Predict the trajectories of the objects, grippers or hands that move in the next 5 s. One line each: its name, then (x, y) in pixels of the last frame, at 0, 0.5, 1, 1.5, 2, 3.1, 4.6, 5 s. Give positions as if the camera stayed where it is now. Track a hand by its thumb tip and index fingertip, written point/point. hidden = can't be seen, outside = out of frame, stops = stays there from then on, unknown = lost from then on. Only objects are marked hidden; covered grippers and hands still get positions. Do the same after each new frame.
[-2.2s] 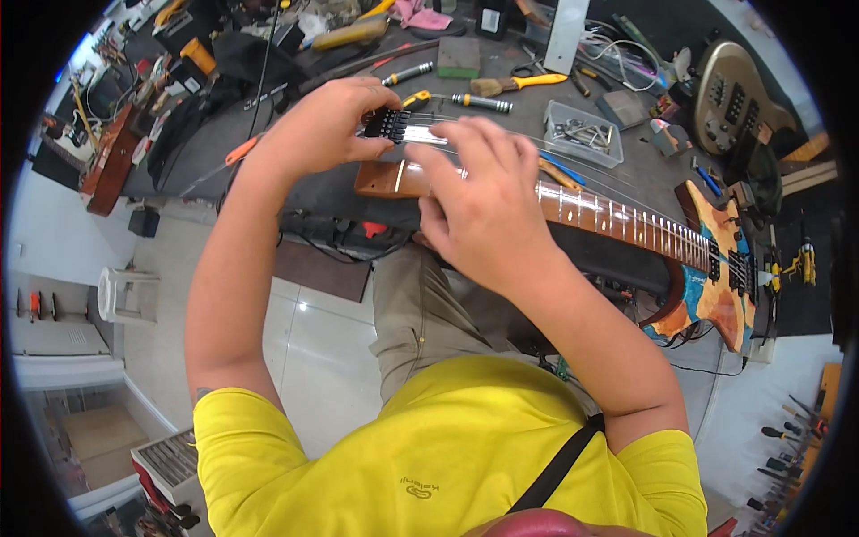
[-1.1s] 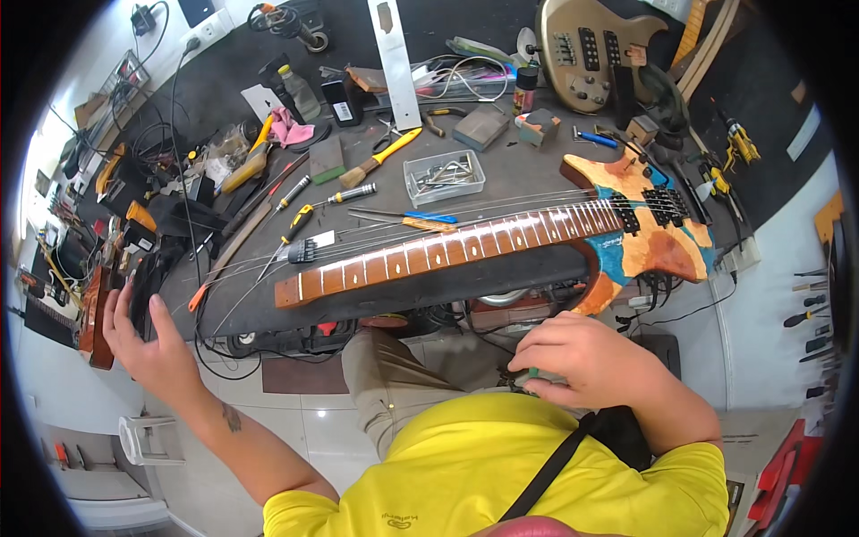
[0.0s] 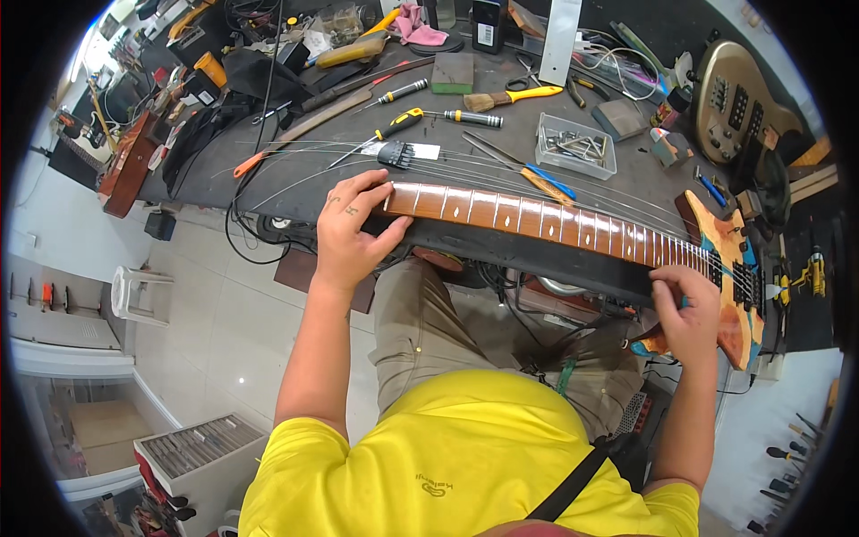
headless electric guitar with wood and blue body: (593, 231) (561, 224) (542, 217) (555, 221) (509, 218) (516, 221) (599, 235) (599, 232)
short steel ruler: (416, 150) (419, 151) (388, 147) (446, 128) (421, 180) (430, 168) (534, 108) (534, 108)
left hand: (399, 215)/(387, 181) (401, 216)/(389, 185) (404, 218)/(394, 186) (399, 218)/(385, 185) (397, 218)/(385, 172) stops
right hand: (658, 280)/(655, 272) (450, 145)/(457, 134) (429, 160)/(441, 145) (487, 150)/(490, 135) (469, 185)/(454, 170) (477, 165)/(464, 153) (538, 168)/(542, 153) (530, 170)/(544, 157)

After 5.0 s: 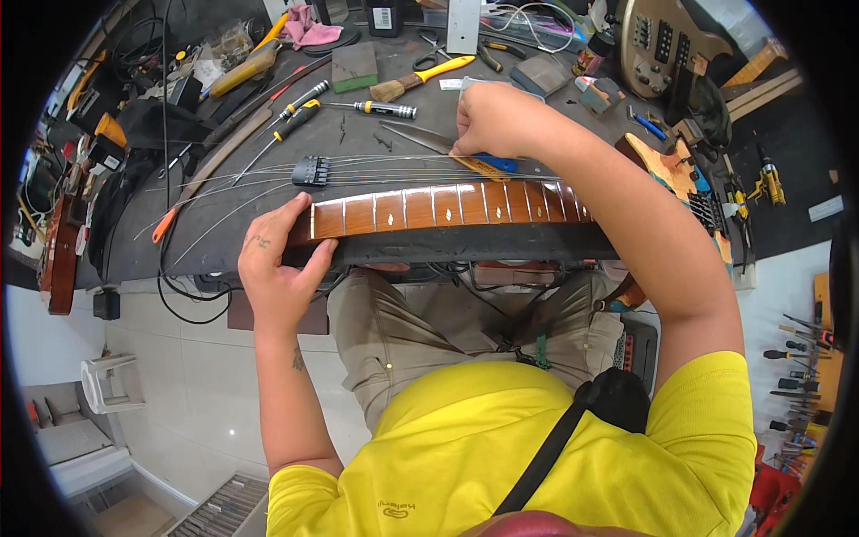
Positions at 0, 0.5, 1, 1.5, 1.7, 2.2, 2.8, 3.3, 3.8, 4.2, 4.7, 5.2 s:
headless electric guitar with wood and blue body: (548, 201) (487, 220) (447, 220) (440, 221) (440, 222) (443, 223) (460, 222) (446, 225) (429, 227) (427, 223) (427, 224) (420, 224)
blue-handled file: (454, 146) (364, 179) (370, 191) (373, 192) (376, 193) (378, 191) (383, 187) (377, 193) (372, 197) (376, 194) stops
left hand: (322, 242)/(304, 193) (332, 243)/(305, 201) (338, 251)/(294, 212) stops
right hand: (459, 153)/(471, 135) (397, 174)/(389, 152) (402, 188)/(391, 175) (407, 192)/(398, 180) (410, 191)/(403, 180) (414, 190)/(407, 179) (411, 187)/(408, 175) (406, 193)/(403, 181) stops

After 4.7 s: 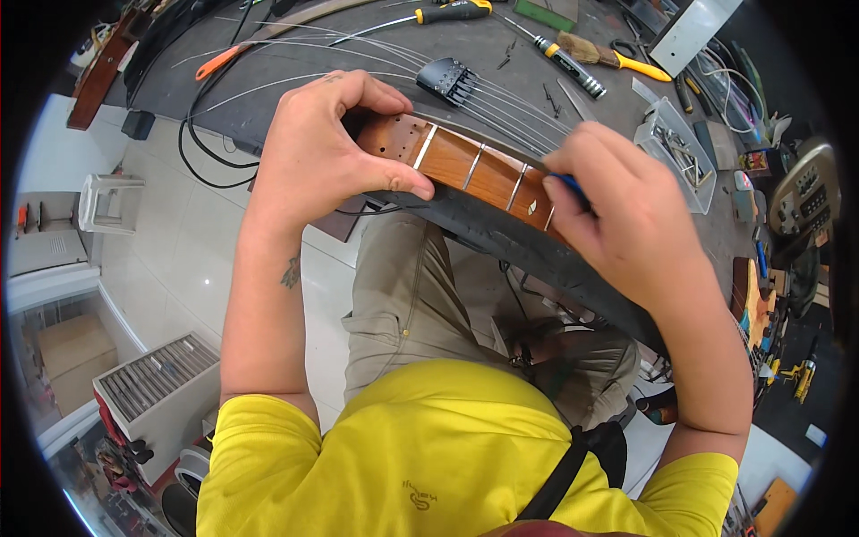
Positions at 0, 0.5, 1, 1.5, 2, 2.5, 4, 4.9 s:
headless electric guitar with wood and blue body: (550, 223) (545, 219) (569, 238) (563, 233) (543, 224) (565, 238) (646, 266) (639, 266)
blue-handled file: (518, 154) (523, 155) (528, 156) (524, 157) (515, 153) (523, 153) (591, 78) (626, 66)
left hand: (423, 189)/(382, 109) (425, 188)/(389, 111) (423, 191)/(383, 109) (423, 192)/(384, 108) (423, 204)/(387, 114) (421, 207)/(387, 117) (423, 206)/(386, 123) (413, 180)/(418, 120)

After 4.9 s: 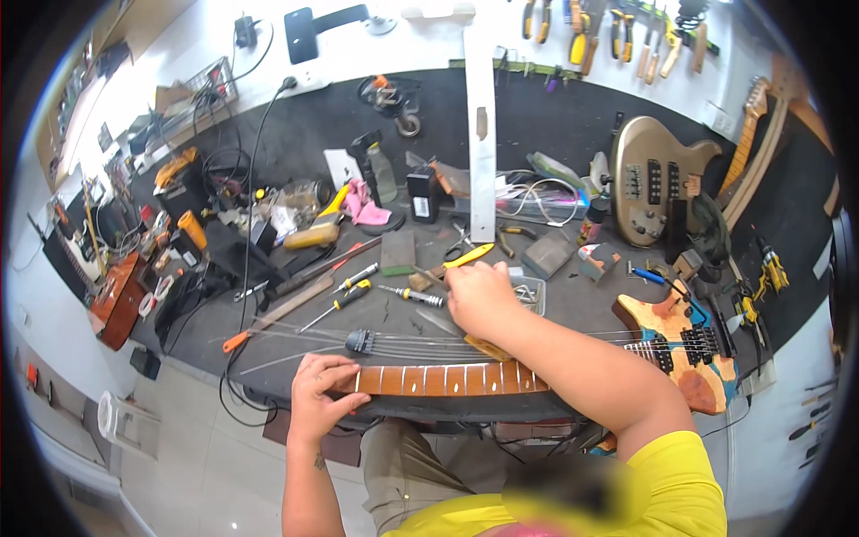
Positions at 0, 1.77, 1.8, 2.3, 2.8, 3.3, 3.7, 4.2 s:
headless electric guitar with wood and blue body: (530, 377) (521, 375) (524, 376) (527, 379) (531, 375) (488, 379) (482, 381) (512, 377)
blue-handled file: (438, 281) (432, 293) (435, 292) (442, 286) (431, 302) (420, 319) stops
red-handled file: (336, 264) (336, 264) (336, 264) (336, 264) (336, 264) (336, 264) (338, 262) (362, 230)
right hand: (456, 290)/(454, 280) (450, 299)/(449, 287) (450, 300)/(449, 287) (452, 300)/(448, 288) (396, 292)/(392, 280) (364, 237)/(355, 232) (370, 250)/(360, 241) (409, 228)/(415, 223)

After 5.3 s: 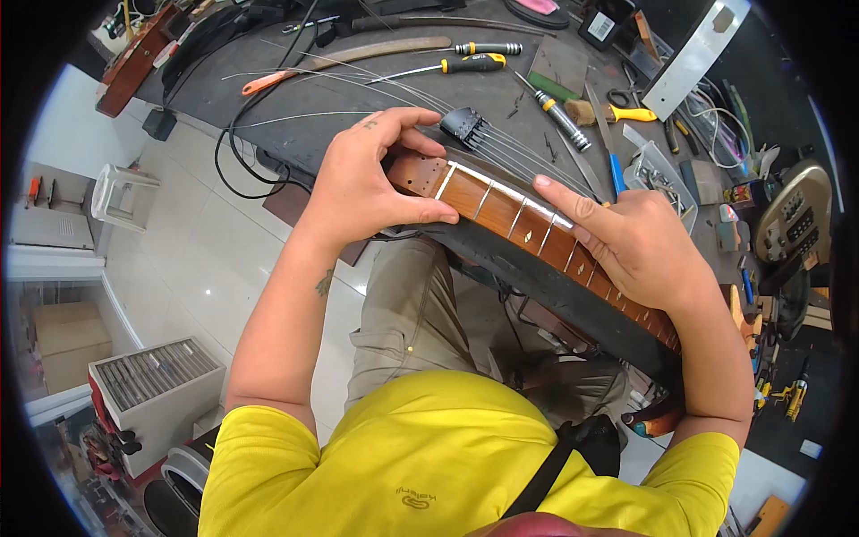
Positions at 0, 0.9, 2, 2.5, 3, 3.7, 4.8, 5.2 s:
headless electric guitar with wood and blue body: (611, 289) (605, 293) (598, 295) (604, 295) (588, 287) (583, 280) (651, 310) (640, 300)
blue-handled file: (611, 150) (611, 150) (611, 150) (611, 150) (611, 150) (611, 150) (611, 150) (604, 104)
red-handled file: (537, 201) (534, 205) (503, 188) (502, 182) (511, 190) (518, 197) (557, 140) (557, 140)
right hand: (583, 228)/(537, 176) (586, 236)/(539, 190) (576, 234)/(517, 182) (578, 230)/(518, 181) (572, 236)/(517, 180) (575, 242)/(517, 187) (622, 137)/(621, 138) (591, 148)/(607, 140)

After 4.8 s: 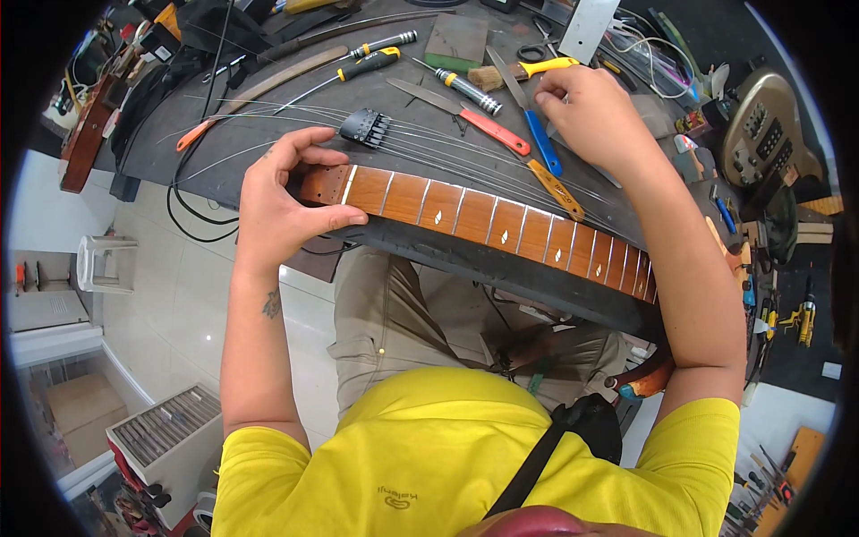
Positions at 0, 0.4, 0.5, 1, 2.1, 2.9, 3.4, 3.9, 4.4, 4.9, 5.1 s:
headless electric guitar with wood and blue body: (611, 262) (594, 254) (571, 262) (547, 260) (490, 237) (505, 241) (484, 233) (485, 235) (518, 248) (476, 233) (492, 240)
blue-handled file: (528, 111) (493, 61) (469, 163) (414, 176) (414, 179) (426, 174) (401, 174) (416, 176) (424, 172) (400, 174) (410, 172)
right hand: (540, 92)/(543, 93) (498, 110)/(515, 98) (478, 163)/(486, 141) (474, 204)/(427, 170) (489, 208)/(417, 176) (496, 204)/(424, 171) (479, 198)/(403, 166) (484, 204)/(413, 171) (494, 199)/(419, 166) (477, 201)/(403, 168) (481, 199)/(406, 168)

